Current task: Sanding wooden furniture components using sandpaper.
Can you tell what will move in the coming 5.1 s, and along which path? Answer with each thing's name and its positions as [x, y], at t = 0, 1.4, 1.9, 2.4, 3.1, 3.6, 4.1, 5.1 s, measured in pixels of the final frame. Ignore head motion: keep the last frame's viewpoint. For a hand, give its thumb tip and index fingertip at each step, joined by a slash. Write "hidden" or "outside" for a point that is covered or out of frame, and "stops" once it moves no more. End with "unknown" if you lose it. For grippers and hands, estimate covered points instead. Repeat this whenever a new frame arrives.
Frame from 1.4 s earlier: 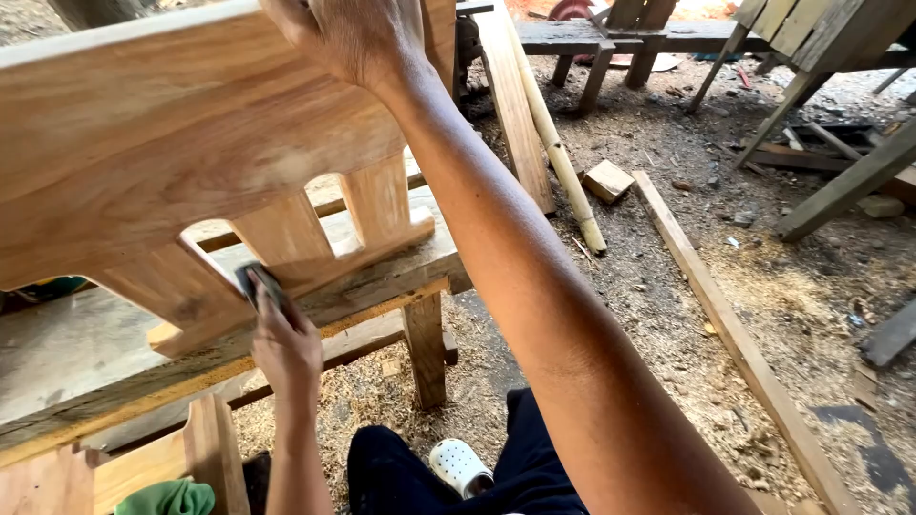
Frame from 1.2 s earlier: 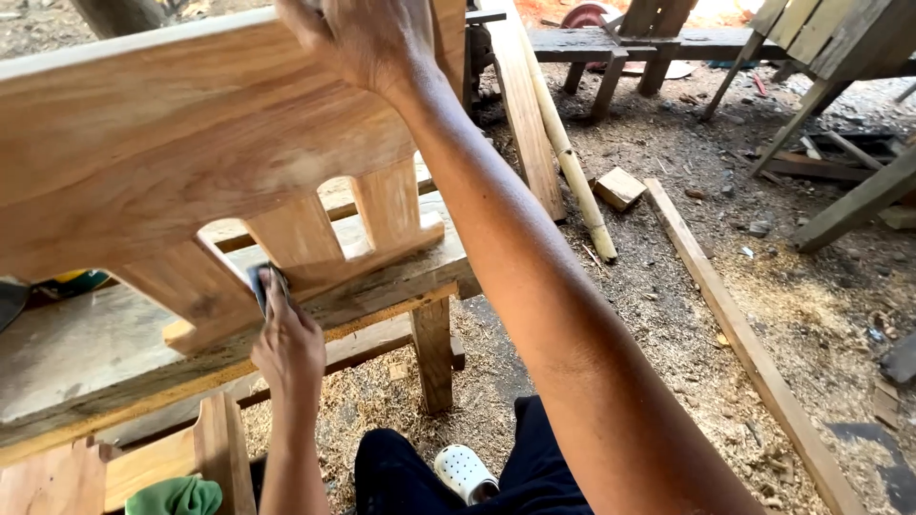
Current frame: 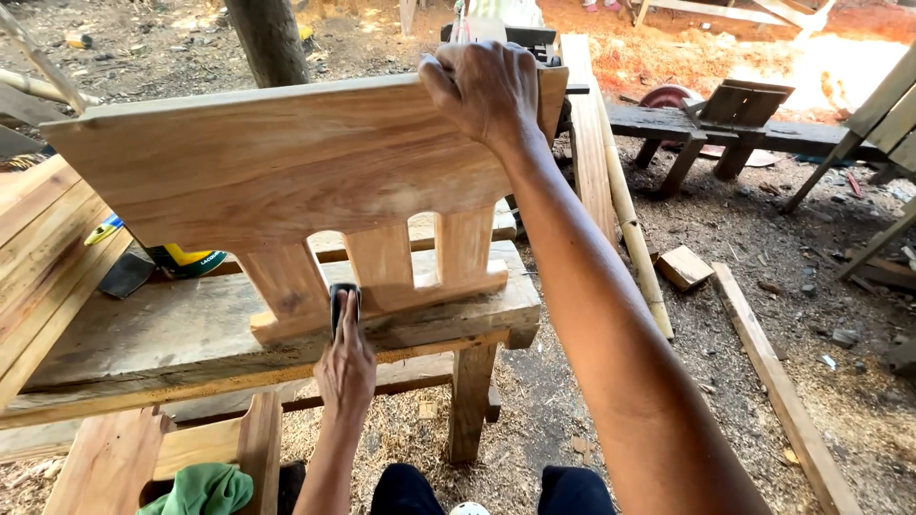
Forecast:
folded gray sandpaper: [345, 306] [352, 302] [356, 369] [353, 310] [342, 289] [344, 306] [341, 293] [341, 287]
left hand: [354, 338]/[348, 301] [357, 307]/[344, 282] [374, 387]/[353, 353] [362, 332]/[345, 301] [352, 308]/[345, 300] [346, 328]/[338, 300] [346, 324]/[334, 291] [346, 318]/[333, 283]
right hand: [425, 58]/[452, 93] [444, 61]/[468, 93] [437, 61]/[467, 94] [433, 56]/[456, 89] [425, 54]/[455, 94] [427, 58]/[459, 96] [441, 56]/[468, 92] [437, 54]/[459, 87]

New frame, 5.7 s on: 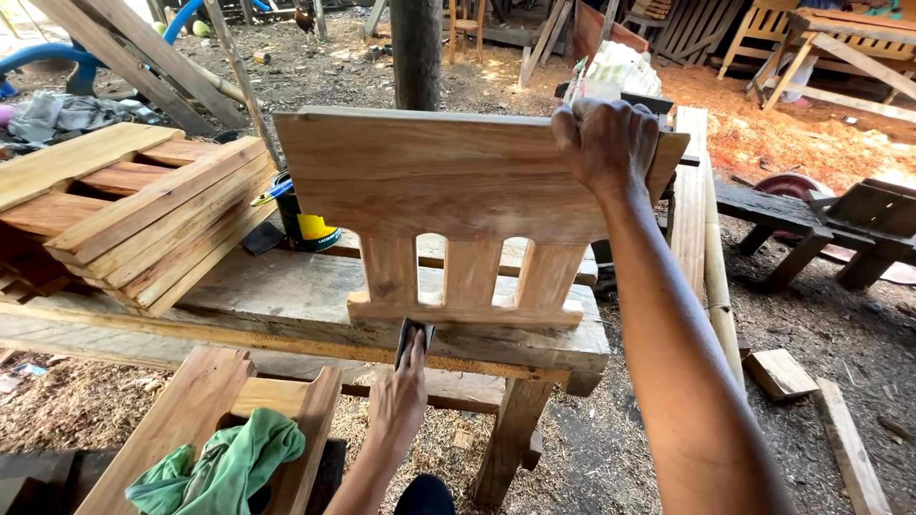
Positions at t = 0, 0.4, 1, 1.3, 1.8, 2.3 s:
slatted wooden chair back panel: [467, 210] [470, 204] [470, 198] [470, 191] [490, 197] [485, 205]
folded gray sandpaper: [415, 340] [421, 302] [424, 285] [418, 273] [427, 283] [431, 293]
left hand: [406, 372]/[412, 331] [404, 342]/[424, 297] [428, 313]/[423, 303] [422, 298]/[410, 279] [423, 324]/[429, 279] [437, 326]/[431, 286]
right hand: [566, 104]/[578, 135] [563, 101]/[575, 133] [567, 103]/[575, 123] [568, 105]/[577, 130] [574, 112]/[587, 129] [582, 116]/[592, 141]

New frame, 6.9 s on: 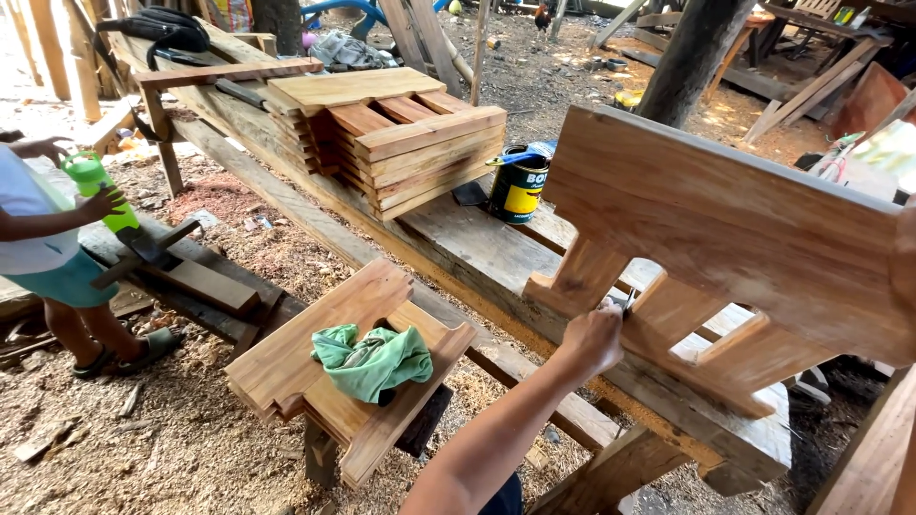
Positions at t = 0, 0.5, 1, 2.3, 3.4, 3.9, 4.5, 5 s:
folded gray sandpaper: [617, 310] [612, 325] [610, 321] [608, 320] [565, 366] [521, 289] [536, 279] [532, 274]
left hand: [600, 336]/[612, 311] [621, 350]/[613, 323] [604, 347]/[607, 318] [611, 321]/[606, 341] [564, 384]/[562, 356] [522, 290]/[518, 292] [528, 275]/[524, 285] [522, 276]/[518, 281]

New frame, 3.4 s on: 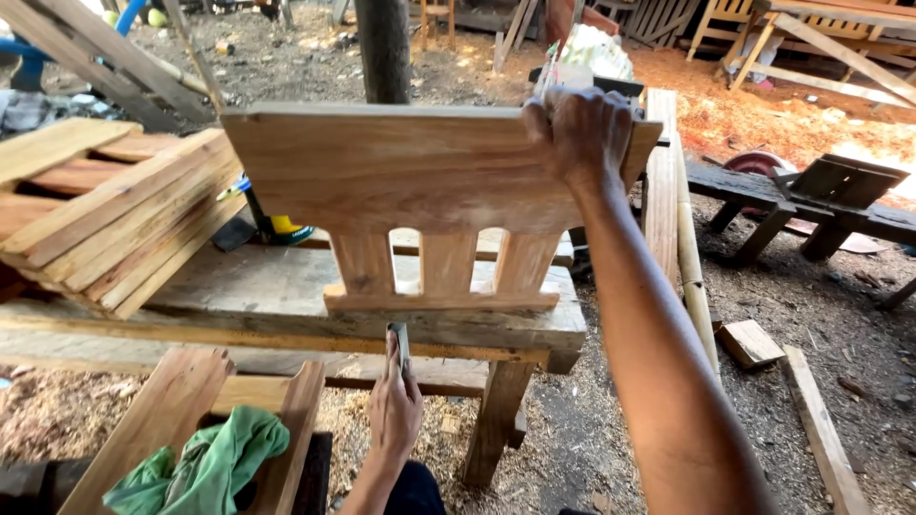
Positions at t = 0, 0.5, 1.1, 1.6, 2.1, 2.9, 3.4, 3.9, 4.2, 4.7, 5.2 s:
folded gray sandpaper: [399, 348] [324, 300] [337, 282] [333, 278] [334, 283] [330, 299] [333, 289] [315, 297] [326, 298] [340, 303] [324, 321]
left hand: [406, 364]/[393, 339] [324, 302]/[325, 304] [327, 283]/[330, 294] [324, 286]/[324, 292] [335, 284]/[334, 293] [339, 282]/[344, 295] [330, 297]/[331, 311] [316, 303]/[314, 314] [328, 302]/[322, 309] [339, 306]/[338, 315] [324, 305]/[339, 310]

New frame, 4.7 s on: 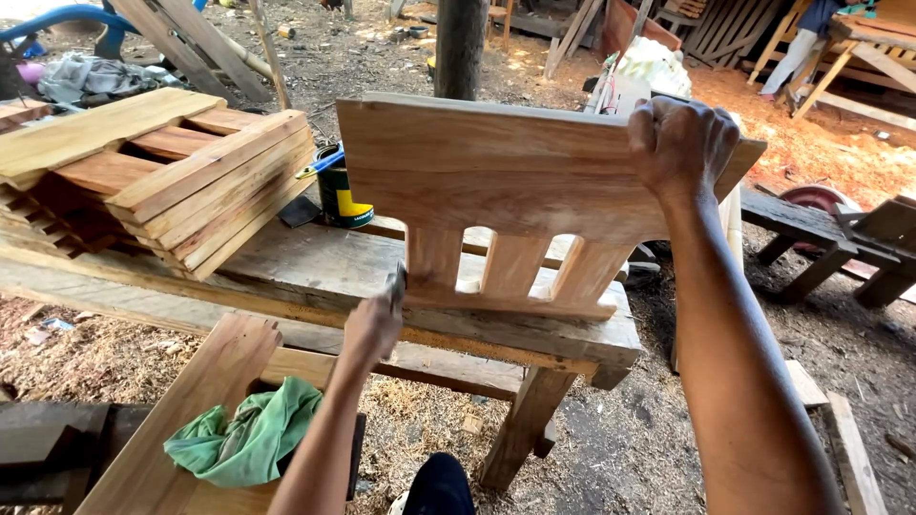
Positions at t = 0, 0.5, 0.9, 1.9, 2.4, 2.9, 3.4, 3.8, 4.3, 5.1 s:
slatted wooden chair back panel: [524, 203] [516, 199] [509, 199] [508, 198] [512, 197] [510, 200] [509, 192] [510, 191] [512, 196] [501, 203]
folded gray sandpaper: [396, 290] [384, 306] [381, 304] [364, 349] [390, 290] [389, 293] [391, 285] [383, 319] [392, 278] [379, 277]
left hand: [396, 293]/[393, 302] [386, 290]/[399, 297] [380, 286]/[392, 293] [368, 335]/[378, 336] [390, 282]/[390, 293] [388, 292]/[391, 297] [390, 289]/[394, 291] [389, 334]/[383, 317] [394, 286]/[402, 292] [383, 271]/[391, 280]
right hand: [648, 105]/[649, 143] [648, 106]/[654, 142] [645, 101]/[654, 141] [641, 102]/[653, 140] [642, 101]/[653, 139] [636, 102]/[647, 139] [634, 105]/[639, 137] [638, 103]/[643, 137] [641, 106]/[645, 136] [624, 109]/[630, 144]

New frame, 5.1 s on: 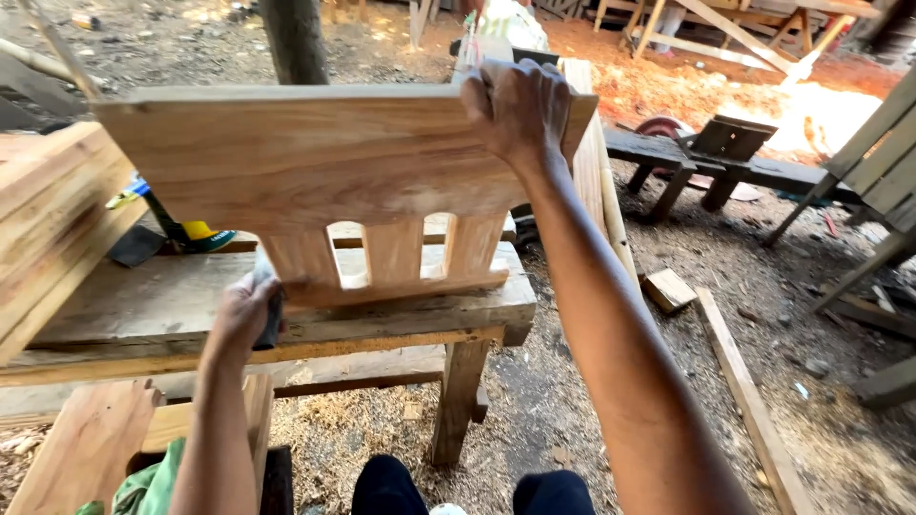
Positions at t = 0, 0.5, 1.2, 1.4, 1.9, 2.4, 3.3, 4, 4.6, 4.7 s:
slatted wooden chair back panel: [372, 189] [373, 189] [364, 210] [375, 258] [413, 386] [415, 390] [398, 305] [425, 288] stops
folded gray sandpaper: [266, 293] [275, 295] [246, 347] [207, 411] [229, 431] [262, 441] [316, 370] [414, 264] [598, 279] [630, 315]
left hand: [270, 286]/[283, 293] [274, 291]/[282, 302] [236, 352]/[241, 350] [200, 404]/[225, 400] [228, 418]/[247, 408] [255, 428]/[269, 409] [333, 389]/[322, 372] [415, 291]/[421, 250] [602, 272]/[608, 271] [625, 296]/[632, 296]
right hand: [477, 71]/[492, 107] [484, 70]/[499, 102] [518, 108]/[524, 136] [571, 172]/[576, 199] [603, 364]/[597, 358] [559, 358]/[604, 348] [519, 260]/[538, 235] [645, 309]/[596, 267] [672, 343]/[642, 331] [682, 347]/[639, 331]

